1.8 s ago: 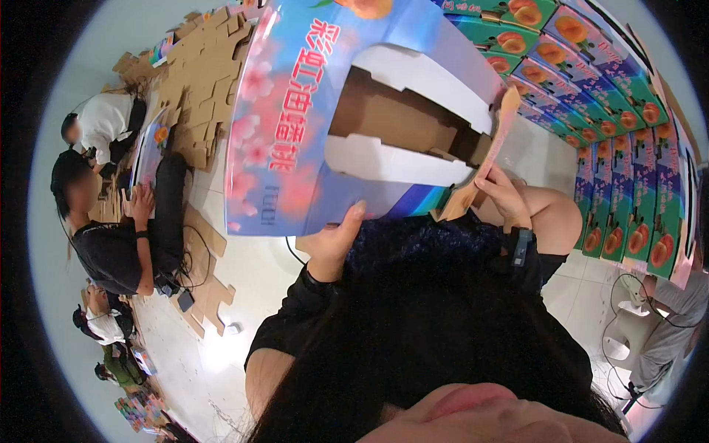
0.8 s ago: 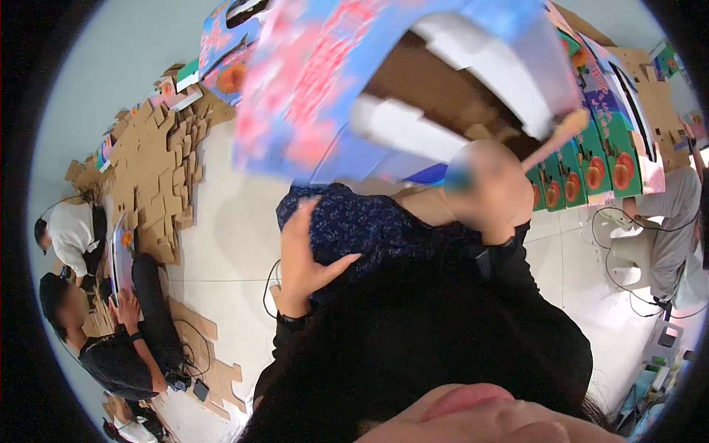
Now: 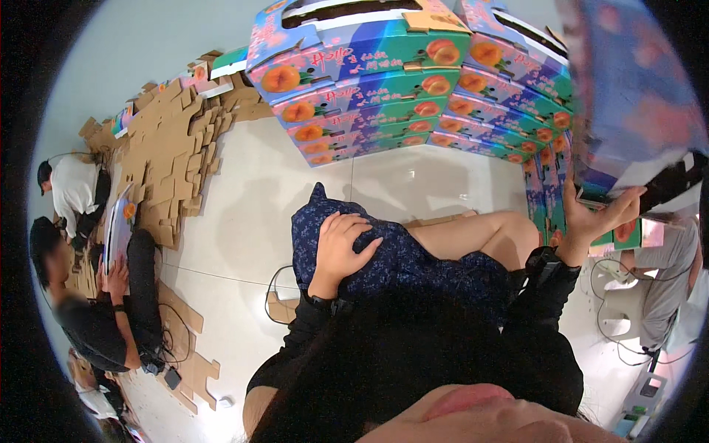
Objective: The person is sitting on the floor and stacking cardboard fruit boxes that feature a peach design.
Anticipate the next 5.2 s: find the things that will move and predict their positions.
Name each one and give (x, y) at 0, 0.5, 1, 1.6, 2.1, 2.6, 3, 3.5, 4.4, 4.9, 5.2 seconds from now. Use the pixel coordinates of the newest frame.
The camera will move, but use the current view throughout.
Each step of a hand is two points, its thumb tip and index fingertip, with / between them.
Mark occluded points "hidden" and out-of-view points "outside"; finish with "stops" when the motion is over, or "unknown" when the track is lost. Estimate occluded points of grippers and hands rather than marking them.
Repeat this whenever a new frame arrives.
peach-print cardboard fruit box: (637, 100) outside (347, 5) (339, 8) (339, 1) outside (670, 125) (643, 147) (621, 174) stops
left hand: (377, 240)/(369, 228) (376, 236)/(368, 233) (374, 237)/(365, 236) (375, 235)/(363, 237) (375, 238)/(365, 240) (368, 237)/(360, 239) (370, 234)/(363, 235) (368, 237)/(362, 237) (366, 235)/(361, 235) (367, 231)/(363, 215) (419, 212)/(417, 201)
right hand: (574, 171)/(641, 183) (529, 59)/outside (440, 4)/outside (397, 2)/outside (387, 12)/outside (504, 33)/outside (671, 170)/(693, 139) (643, 175)/(662, 166) (431, 185)/(430, 174) (421, 197)/(425, 196) (410, 233)/(409, 230)

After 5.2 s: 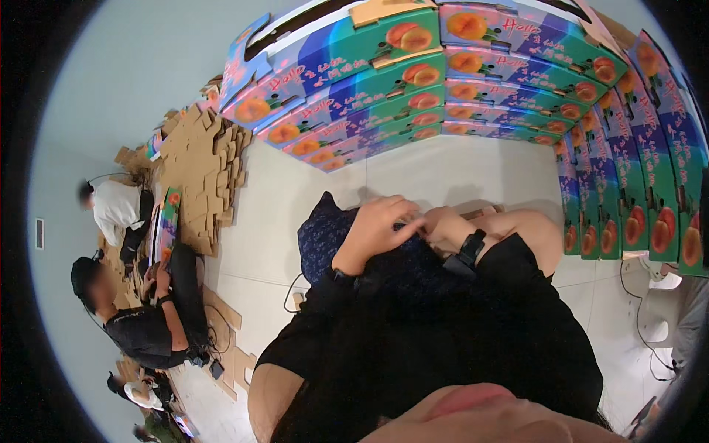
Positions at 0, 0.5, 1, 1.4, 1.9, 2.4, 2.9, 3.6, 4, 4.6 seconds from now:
left hand: (419, 219)/(416, 206) (423, 212)/(412, 210) (430, 212)/(422, 212) (433, 211)/(424, 211) (434, 212)/(427, 213) (447, 208)/(430, 211) (439, 211)/(427, 208) (437, 211)/(426, 208) (440, 211)/(430, 209) (440, 210)/(431, 206)
right hand: (428, 233)/(429, 228) (433, 235)/(432, 231) (437, 240)/(437, 237) (436, 241)/(437, 236) (433, 242)/(440, 237) (430, 239)/(433, 233) (432, 242)/(439, 235) (431, 243)/(441, 239) (429, 238)/(431, 234) (428, 237)/(430, 233)

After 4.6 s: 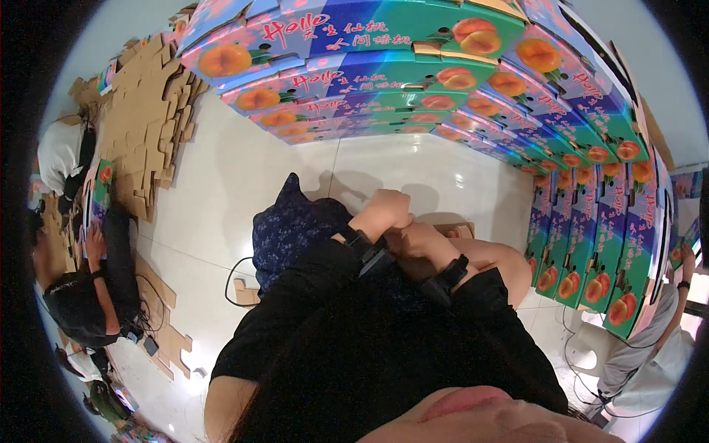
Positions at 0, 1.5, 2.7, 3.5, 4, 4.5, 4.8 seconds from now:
peach-print cardboard fruit box: (97, 196) (97, 196) (97, 196) (97, 196) (97, 196) (191, 215) (192, 216)
left hand: (410, 218)/(400, 210) (410, 205)/(410, 194) (411, 210)/(401, 201) (414, 212)/(404, 204) (341, 174)/(327, 179) (223, 223)/(193, 206) (215, 236)/(185, 214)
right hand: (391, 243)/(392, 237) (618, 75)/(629, 79) (612, 80)/(612, 78) (611, 77)/(608, 75) (612, 77)/(608, 70) (613, 99)/(633, 79) (554, 215)/(570, 192)

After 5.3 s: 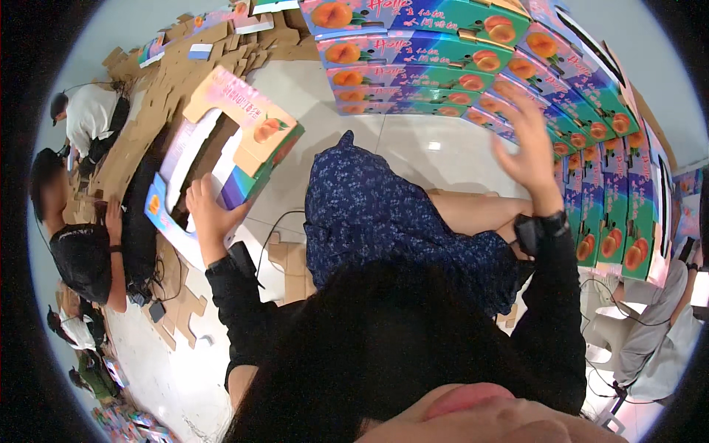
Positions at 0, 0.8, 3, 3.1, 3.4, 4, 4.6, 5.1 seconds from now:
peach-print cardboard fruit box: (222, 161) (327, 206) (671, 194) (671, 195) (670, 198) (670, 200) stops
left hand: (245, 202)/(211, 176) (330, 287)/(317, 218) (407, 187)/(407, 187) (406, 186)/(406, 187) (403, 180)/(404, 179) (399, 173)/(393, 169) stops
right hand: (494, 136)/(494, 103) (392, 274)/(347, 208) (673, 232)/(681, 215) (673, 233)/(681, 216) (672, 235)/(678, 223) (674, 235)/(677, 229) (676, 255)/(676, 235) (676, 254)/(676, 233)

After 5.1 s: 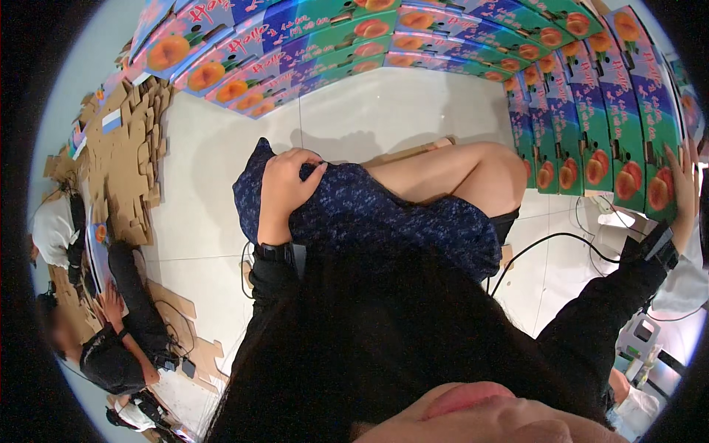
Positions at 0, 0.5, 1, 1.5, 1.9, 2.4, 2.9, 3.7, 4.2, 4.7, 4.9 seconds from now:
right hand: (674, 167)/(670, 143) (672, 128)/(687, 118) (400, 133)/(400, 117) (394, 169)/(391, 151) (392, 171)/(394, 155) (392, 170)/(395, 154) (395, 170)/(396, 156) (385, 158)/(385, 145) (393, 154)/(384, 138) outside unknown

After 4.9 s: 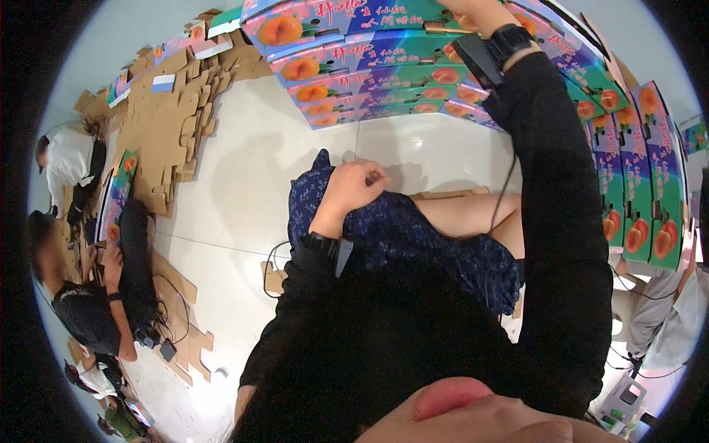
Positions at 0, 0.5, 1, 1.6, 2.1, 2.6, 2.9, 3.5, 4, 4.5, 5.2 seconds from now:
peach-print cardboard fruit box: (360, 17) (361, 12) (362, 14) (359, 14) (367, 8) outside outside (569, 19) (571, 20) (584, 22) (584, 22)
left hand: (387, 181)/(381, 176) (384, 184)/(381, 180) (387, 187)/(379, 175) (384, 190)/(377, 179) (381, 186)/(376, 177) (384, 187)/(379, 181) (378, 180)/(371, 175) (380, 183)/(374, 179) (380, 181)/(375, 179) (379, 181)/(374, 178) (370, 105)/(370, 73)
right hand: outside (405, 17)/outside (409, 18)/outside (415, 18)/outside (408, 25)/outside (427, 11)/outside unknown

